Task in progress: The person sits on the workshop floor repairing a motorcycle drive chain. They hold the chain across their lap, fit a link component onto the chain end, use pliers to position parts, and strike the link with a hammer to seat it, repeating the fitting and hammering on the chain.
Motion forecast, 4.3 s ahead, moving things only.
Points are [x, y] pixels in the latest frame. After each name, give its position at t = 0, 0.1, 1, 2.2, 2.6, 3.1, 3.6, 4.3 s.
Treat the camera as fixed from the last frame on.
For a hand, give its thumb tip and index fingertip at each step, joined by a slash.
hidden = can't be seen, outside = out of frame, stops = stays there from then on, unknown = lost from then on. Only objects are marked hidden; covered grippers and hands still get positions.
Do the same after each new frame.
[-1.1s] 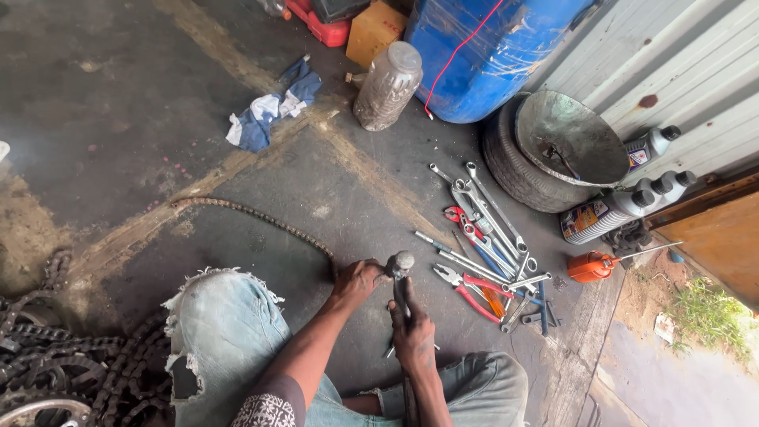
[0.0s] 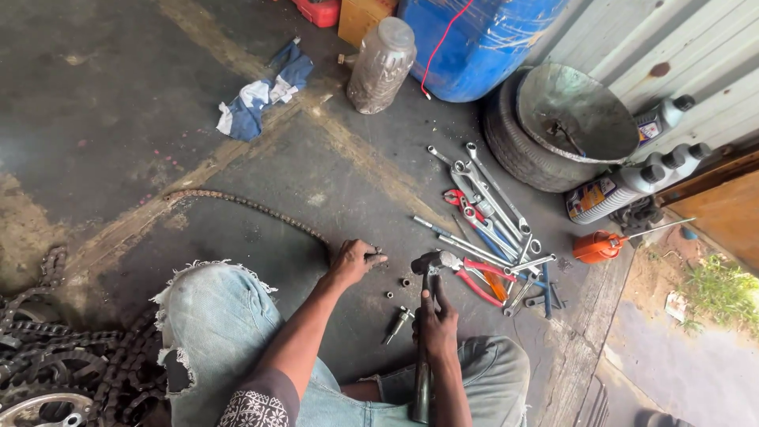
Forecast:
metal-handled hammer: [426, 323] [426, 322] [414, 309] [415, 312] [438, 322] [444, 321] [423, 314] [423, 314]
left hand: [386, 258]/[372, 252] [385, 259]/[370, 251] [382, 264]/[378, 262] [380, 241]/[372, 238] [363, 249]/[359, 246] [363, 274]/[359, 257] [357, 258]/[354, 256] [367, 257]/[363, 249]
right hand: [423, 293]/[438, 276] [422, 292]/[438, 277] [403, 290]/[417, 269] [406, 293]/[413, 286] [430, 296]/[444, 283] [430, 297]/[449, 280] [387, 271]/[388, 258] [388, 263]/[390, 253]

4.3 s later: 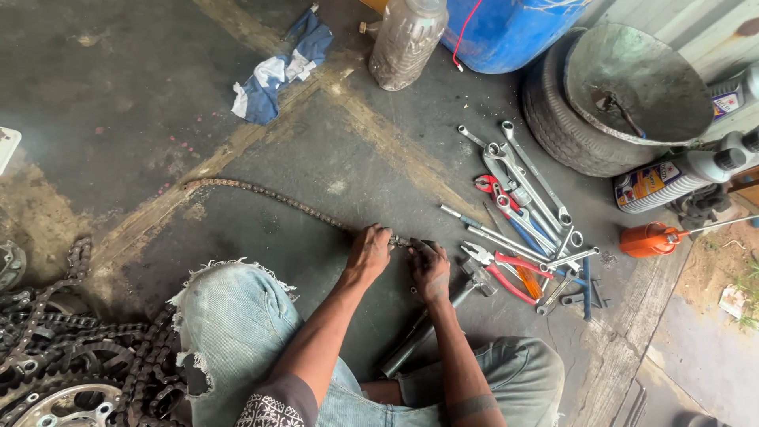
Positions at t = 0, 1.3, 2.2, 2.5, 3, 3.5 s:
left hand: [390, 242]/[386, 234] [411, 235]/[403, 231] stops

